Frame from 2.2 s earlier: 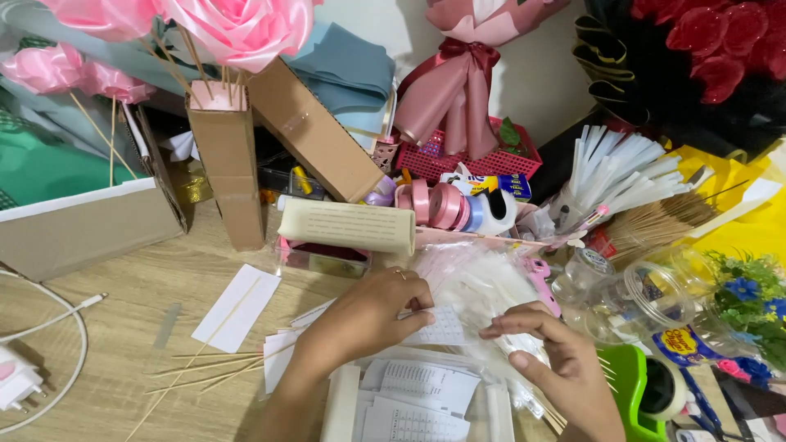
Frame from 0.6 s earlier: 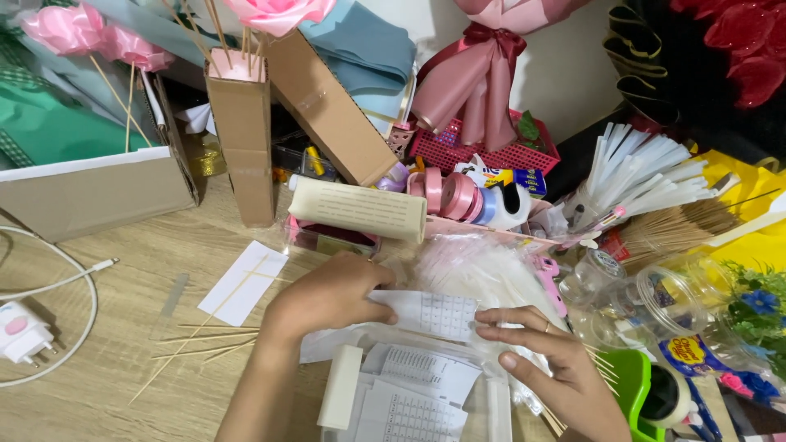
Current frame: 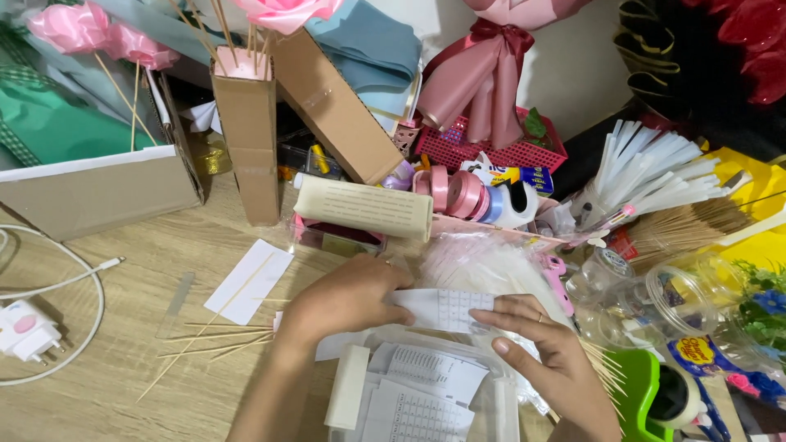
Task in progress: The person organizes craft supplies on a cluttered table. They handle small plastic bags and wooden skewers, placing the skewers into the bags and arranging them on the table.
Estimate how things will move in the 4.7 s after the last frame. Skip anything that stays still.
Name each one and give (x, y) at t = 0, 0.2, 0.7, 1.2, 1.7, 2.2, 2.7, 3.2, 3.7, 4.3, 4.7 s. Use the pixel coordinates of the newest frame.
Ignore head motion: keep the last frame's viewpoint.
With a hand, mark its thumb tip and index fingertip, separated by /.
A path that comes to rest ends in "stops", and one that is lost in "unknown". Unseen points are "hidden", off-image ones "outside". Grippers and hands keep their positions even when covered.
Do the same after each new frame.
white paper slip with printed table: (442, 309) (448, 310) (487, 372) (413, 412) stops
clear plastic sleeve on a skewer: (399, 303) (397, 301) (352, 221) (421, 186) (396, 221) hidden hidden hidden hidden hidden hidden
white paper slip: hidden hidden (348, 309) (348, 309) (348, 309) (348, 309) (329, 329) (517, 388) (469, 336) (438, 327) (446, 331)
clear plastic sleeve on a skewer: hidden hidden (355, 306) (355, 306) (355, 306) (355, 306) (340, 327) (528, 388) (486, 332) (456, 328) (451, 331)
left hand: (408, 322)/(393, 308) (393, 313)/(382, 304) (325, 239)/(313, 233) (420, 233)/(374, 246) (467, 285)/(449, 265) (349, 337)/(346, 296) (323, 270)/(318, 284) (460, 332)/(452, 331) (457, 331)/(425, 330) (439, 328)/(414, 325) (440, 329)/(414, 329)
right hand: (493, 340)/(473, 315) (510, 331)/(488, 317) (544, 373)/(520, 374) (492, 367)/(479, 365) (506, 333)/(497, 321) (578, 341)/(585, 317) (566, 351)/(561, 319) (569, 366)/(554, 289) (532, 323)/(534, 311) (545, 347)/(505, 328) (521, 357)/(483, 344)

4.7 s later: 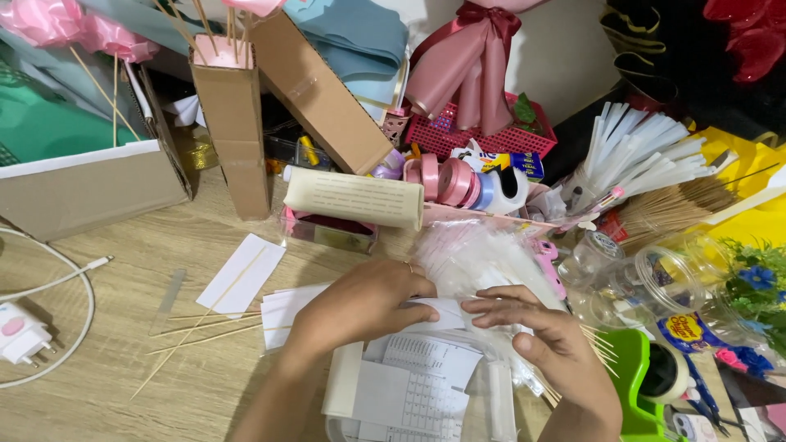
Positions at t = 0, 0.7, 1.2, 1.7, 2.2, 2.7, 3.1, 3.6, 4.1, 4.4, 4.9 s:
white paper slip: (436, 313) (437, 309) (441, 300) (454, 288) (473, 320) (414, 389) (411, 397) stops
clear plastic sleeve on a skewer: (440, 312) (434, 309) (435, 300) (411, 277) (365, 192) (367, 182) (373, 178) (427, 227) (491, 271) (492, 270) hidden
left hand: (433, 315)/(407, 316) (443, 313)/(426, 313) (454, 301)/(419, 303) (411, 283)/(405, 285) (347, 209)/(353, 205) (355, 203)/(350, 210) (394, 219)/(387, 222) (458, 262)/(448, 251) (358, 258)/(373, 261) (310, 322)/(301, 280) (316, 282)/(314, 267)
right hand: (513, 338)/(476, 327) (512, 331)/(472, 320) (512, 328)/(474, 307) (550, 321)/(515, 296) (552, 345)/(518, 327) (503, 417)/(469, 401) (477, 375)/(456, 351) (497, 310)/(487, 302) (567, 328)/(562, 327) (571, 326)/(563, 324) (563, 309)/(560, 297)

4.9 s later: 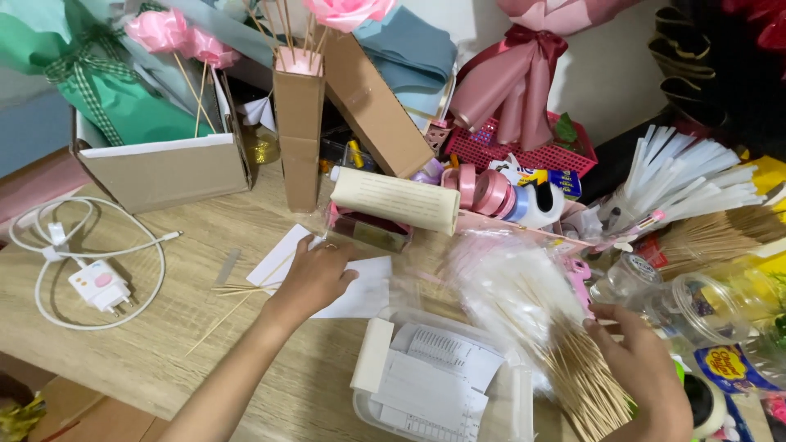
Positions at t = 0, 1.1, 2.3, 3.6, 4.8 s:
white paper slip: (356, 282) (470, 278) (561, 310) (433, 388) (433, 388)
clear plastic sleeve on a skewer: (366, 282) (489, 280) (440, 231) (496, 251) hidden
white paper slip: hidden (338, 286) (338, 286) (338, 286) (383, 266)
clear plastic sleeve on a skewer: hidden hidden (386, 289) (386, 289) (392, 265)
left hand: (353, 272)/(352, 258) (480, 294)/(469, 288) (424, 251)/(424, 261) (466, 248)/(466, 220) (375, 246)/(373, 252)
right hand: (590, 322)/(589, 312) (530, 318)/(533, 312) (654, 344)/(633, 328) (575, 306)/(566, 298) (577, 340)/(573, 312)

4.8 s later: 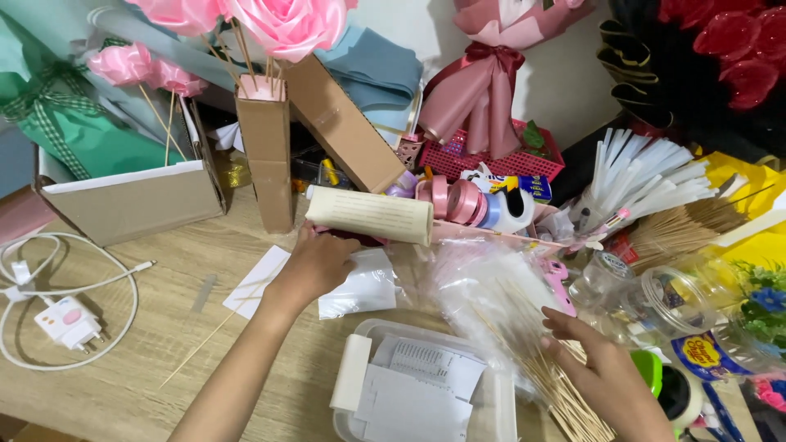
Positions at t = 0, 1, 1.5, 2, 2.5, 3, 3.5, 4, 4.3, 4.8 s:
white paper slip: (356, 280) (430, 301) (422, 293) (427, 301) (453, 307) (476, 366) (411, 400) stops
clear plastic sleeve on a skewer: (366, 279) (446, 299) (433, 292) (429, 300) (428, 305) (387, 243) (366, 204) (510, 254) hidden hidden
white paper slip: hidden (330, 280) (330, 280) (330, 280) (330, 280) (330, 280) (330, 280) (330, 280) (330, 280) (359, 287)
clear plastic sleeve on a skewer: hidden (330, 284) (330, 284) (330, 284) (330, 284) (330, 284) (330, 284) (330, 284) (330, 284) (373, 287)
left hand: (348, 260)/(346, 267) (435, 302)/(408, 303) (428, 301)/(402, 297) (431, 304)/(412, 306) (417, 314)/(396, 311) (375, 234)/(380, 238) (391, 221)/(393, 218) (371, 258)/(370, 269) (354, 308)/(337, 267) (345, 304)/(336, 271)
right hand: (546, 340)/(543, 312) (485, 298)/(483, 288) (503, 305)/(517, 263) (469, 328)/(453, 308) (524, 327)/(506, 307) (551, 367)/(524, 351) (515, 320)/(517, 285) (575, 297)/(567, 291) (593, 313)/(596, 294) (579, 315)/(574, 298)

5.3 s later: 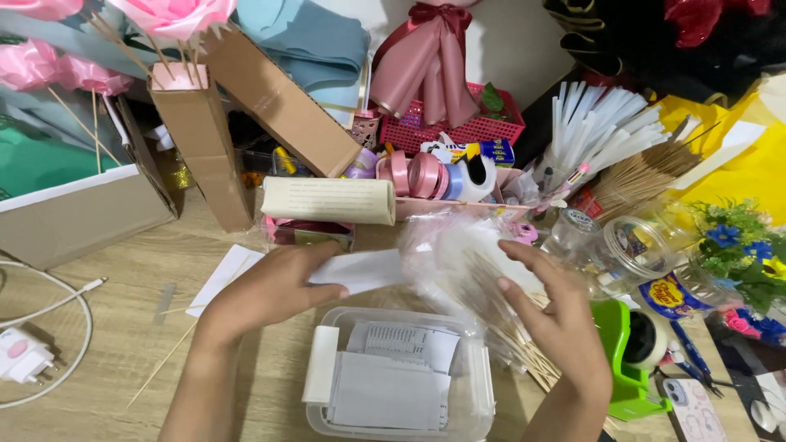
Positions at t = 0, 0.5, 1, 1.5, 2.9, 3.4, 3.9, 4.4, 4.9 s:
white paper slip: (359, 270) (396, 278) (375, 266) (374, 271) (410, 336) (389, 385) stops
clear plastic sleeve on a skewer: (372, 269) (415, 272) (382, 266) (368, 268) (213, 133) (200, 143) (431, 220) hidden hidden
white paper slip with printed grid: (224, 277) (224, 277) (224, 277) (224, 277) (224, 277) (224, 277) (224, 277) (224, 277) (253, 234)
clear plastic sleeve on a skewer: (227, 276) (227, 276) (227, 276) (227, 276) (227, 276) (227, 276) (227, 276) (227, 276) (253, 224)
left hand: (344, 292)/(333, 278) (397, 289)/(378, 288) (383, 276)/(369, 275) (382, 287)/(365, 280) (274, 200)/(265, 202) (328, 205)/(321, 202) (345, 272)/(354, 228) (237, 300)/(219, 285) (231, 253)/(239, 250)
right hand: (499, 282)/(498, 246) (482, 275)/(481, 273) (475, 277)/(475, 272) (461, 287)/(445, 279) (464, 346)/(447, 349) (443, 302)/(438, 254) (535, 276)/(521, 264) (552, 293)/(555, 278) (532, 283)/(528, 262)

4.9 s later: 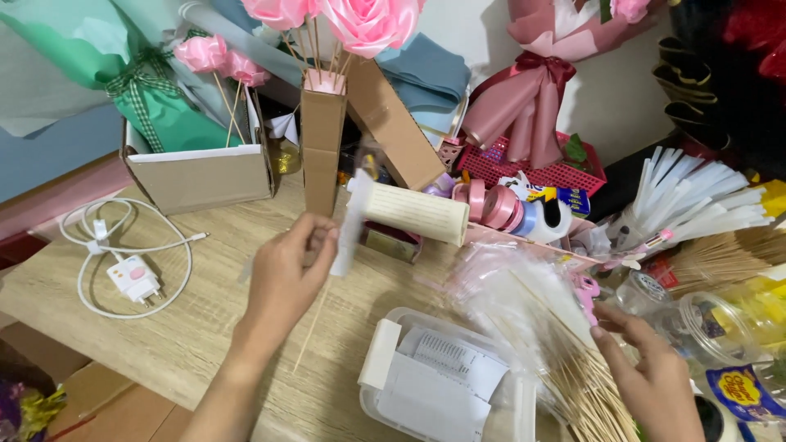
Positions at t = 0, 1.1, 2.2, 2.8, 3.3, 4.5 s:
white paper slip with printed grid: (351, 223) (480, 302) (469, 294) (539, 311) (478, 382) (440, 352)
clear plastic sleeve on a skewer: (352, 215) (493, 298) (468, 291) (442, 274) (413, 237) (449, 182)
left hand: (333, 235)/(337, 234) (471, 292)/(467, 291) (463, 286)/(454, 284) (407, 273)/(412, 283) (379, 250)/(372, 254) (414, 211)/(420, 213)
right hand: (597, 331)/(593, 310) (544, 300)/(550, 289) (506, 328)/(491, 307) (620, 341)/(605, 322) (540, 388)/(525, 396) (467, 371)/(451, 344)

